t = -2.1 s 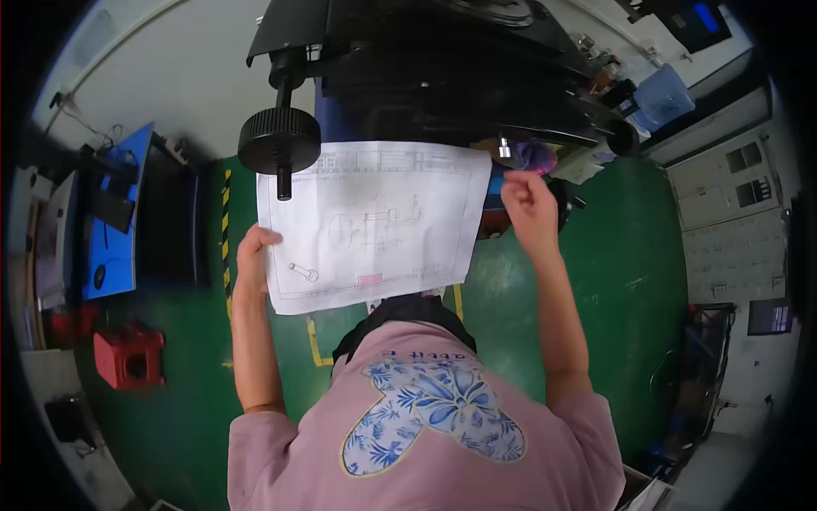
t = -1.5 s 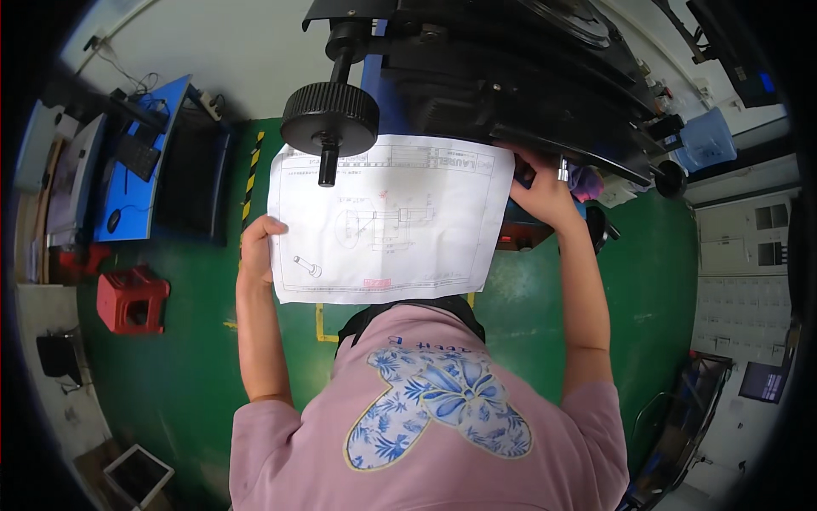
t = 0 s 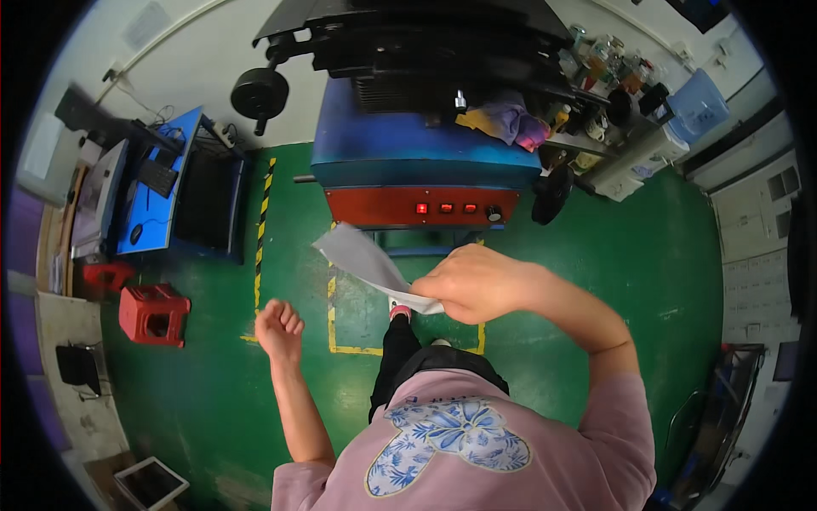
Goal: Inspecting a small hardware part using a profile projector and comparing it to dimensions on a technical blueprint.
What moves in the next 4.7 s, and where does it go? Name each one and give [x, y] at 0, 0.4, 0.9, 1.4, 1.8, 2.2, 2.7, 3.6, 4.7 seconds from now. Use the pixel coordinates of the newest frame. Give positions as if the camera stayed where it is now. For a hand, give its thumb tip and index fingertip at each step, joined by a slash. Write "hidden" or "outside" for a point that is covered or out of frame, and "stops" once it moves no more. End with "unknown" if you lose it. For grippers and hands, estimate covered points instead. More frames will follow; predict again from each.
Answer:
technical blueprint sheets: [373, 266] [386, 231] [356, 201] [353, 193] [373, 191] stops
small metal pin: hidden hidden hidden hidden hidden hidden [362, 202] outside outside
left hand: [270, 307]/[275, 318] [283, 216]/[318, 201] [279, 208]/[308, 190] [275, 200]/[304, 178] [288, 193]/[316, 177] [237, 228]/[245, 238] [357, 206]/[385, 206] [365, 203]/[385, 219] [334, 215]/[358, 220]
right hand: [452, 301]/[430, 294] [410, 198]/[389, 188] [434, 120]/[439, 113] [475, 132]/[481, 117] [419, 142]/[415, 121] [399, 196]/[383, 179] [388, 211]/[373, 195] outside outside

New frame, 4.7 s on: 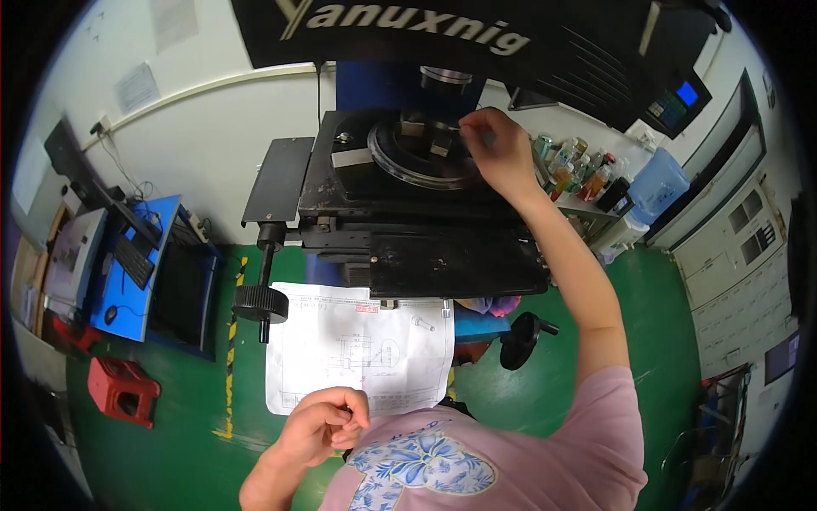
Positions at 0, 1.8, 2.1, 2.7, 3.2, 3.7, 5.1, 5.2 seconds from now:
small metal pin: [452, 129] [423, 134] [422, 135] [422, 136] [423, 136] [426, 136] [430, 147] [428, 147]
left hand: [339, 416]/[361, 423] [403, 141]/[398, 118] [403, 138]/[401, 127] [406, 142]/[407, 127] [409, 146]/[408, 128] [404, 146]/[407, 119] [418, 150]/[417, 143] [419, 149]/[416, 142]
right hand: [472, 129]/[471, 123] [438, 134]/[433, 128] [439, 136]/[435, 131] [441, 139]/[437, 131] [441, 141]/[438, 132] [441, 143]/[439, 132] [444, 150]/[446, 146] [444, 149]/[445, 146]

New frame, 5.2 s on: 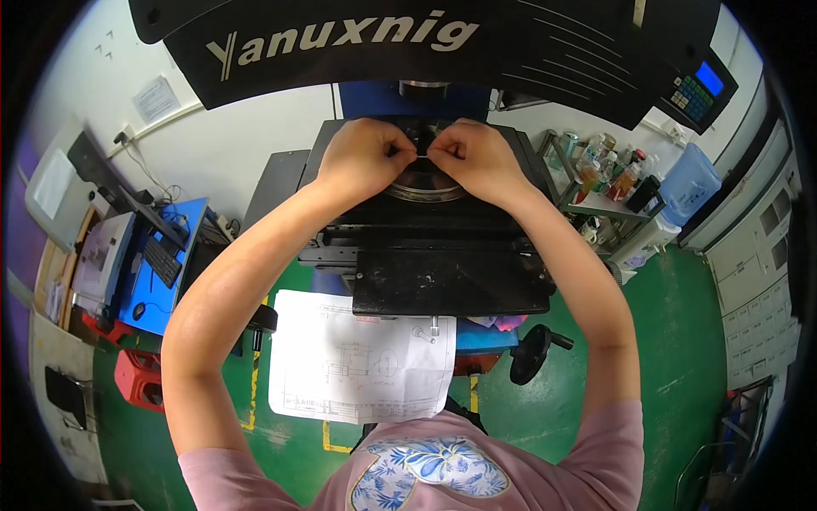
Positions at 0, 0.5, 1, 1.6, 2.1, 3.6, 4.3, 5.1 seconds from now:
small metal pin: [421, 156] [424, 158] [423, 164] [426, 152] [416, 169] [418, 135] stops
dark steel V-block: hidden [449, 130] [446, 152] hidden hidden hidden hidden hidden
left hand: [409, 158]/[408, 152] [409, 159]/[407, 154] [409, 169]/[401, 158] [415, 155]/[406, 148] [363, 131]/[361, 125] [404, 144]/[403, 129] [397, 144]/[397, 128] [401, 144]/[404, 129]
right hand: [439, 157]/[441, 153] [450, 135]/[457, 120] [441, 162]/[445, 147] [440, 154]/[440, 145] [437, 157]/[438, 153] [437, 134]/[439, 134] [438, 138]/[439, 135] [433, 140]/[433, 132]

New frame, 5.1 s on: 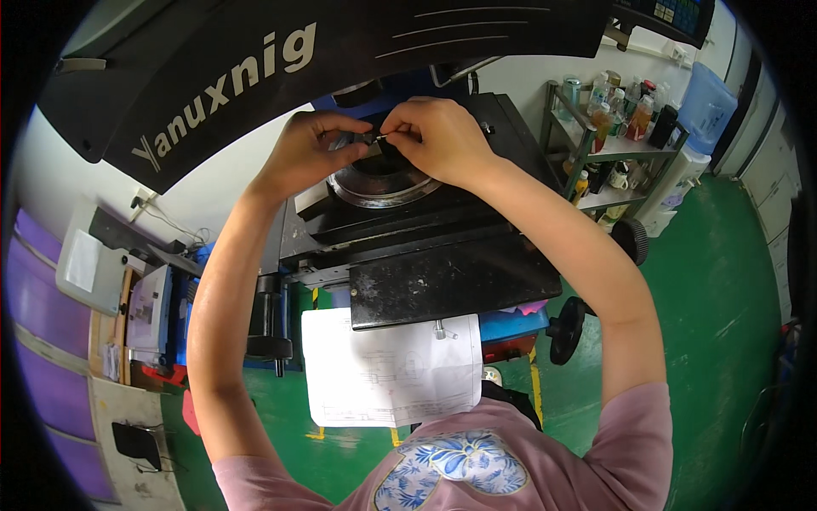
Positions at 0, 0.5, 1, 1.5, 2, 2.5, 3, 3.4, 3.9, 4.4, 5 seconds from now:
left hand: [365, 151]/[365, 135] [367, 146]/[365, 133] [361, 146]/[365, 125] [365, 154]/[359, 125] [370, 158]/[362, 125] [367, 143]/[365, 125] [370, 146]/[374, 129] [371, 142]/[374, 132] [367, 154]/[370, 127] [351, 142]/[359, 125] [307, 156]/[320, 150]

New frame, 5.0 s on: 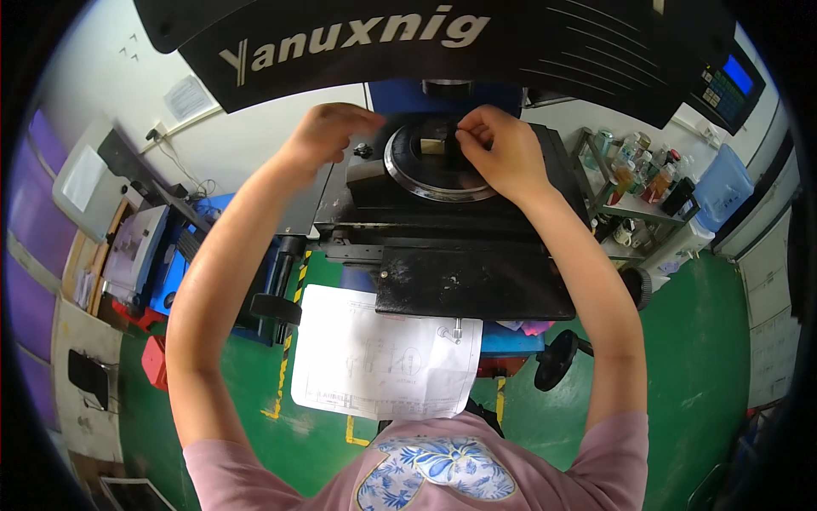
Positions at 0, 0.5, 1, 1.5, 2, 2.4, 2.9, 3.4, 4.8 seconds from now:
left hand: [373, 128]/[385, 127] [429, 140]/[424, 130] [429, 131]/[424, 130] [434, 129]/[431, 129] [436, 129]/[432, 130] [437, 133]/[434, 131] [434, 142]/[433, 132] [428, 125]/[428, 125] [428, 144]/[432, 129]

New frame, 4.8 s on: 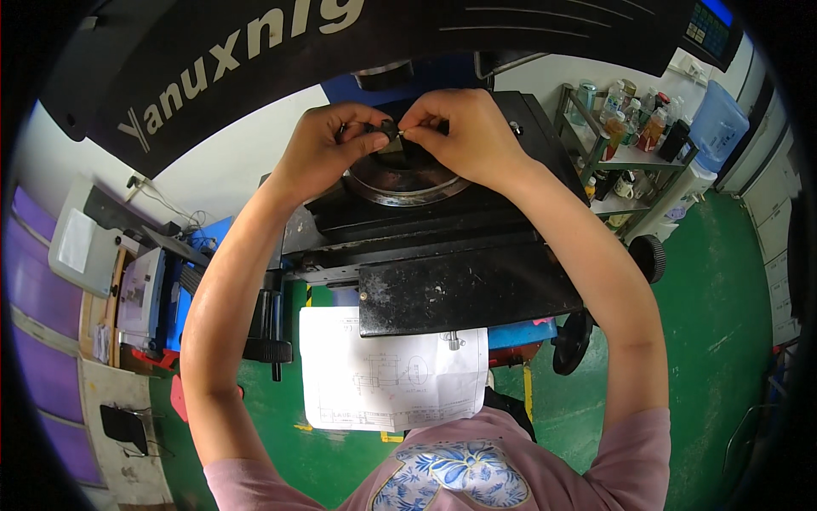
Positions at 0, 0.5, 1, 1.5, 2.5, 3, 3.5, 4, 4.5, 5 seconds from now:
left hand: [384, 142]/[386, 125] [382, 148]/[383, 119] [386, 153]/[381, 116] [387, 154]/[379, 118] [161, 285]/[170, 278] [284, 418]/[288, 414] [371, 463]/[370, 457] [275, 389]/[286, 393] [289, 351]/[311, 361] [261, 350]/[274, 371]
right hand: [415, 131]/[415, 126] [415, 134]/[414, 125] [421, 140]/[415, 120] [419, 138]/[414, 117] [498, 371]/[494, 379] [495, 358]/[483, 371] [613, 366]/[608, 370] [656, 245]/[630, 250] [647, 228]/[631, 238] [653, 213]/[635, 226]

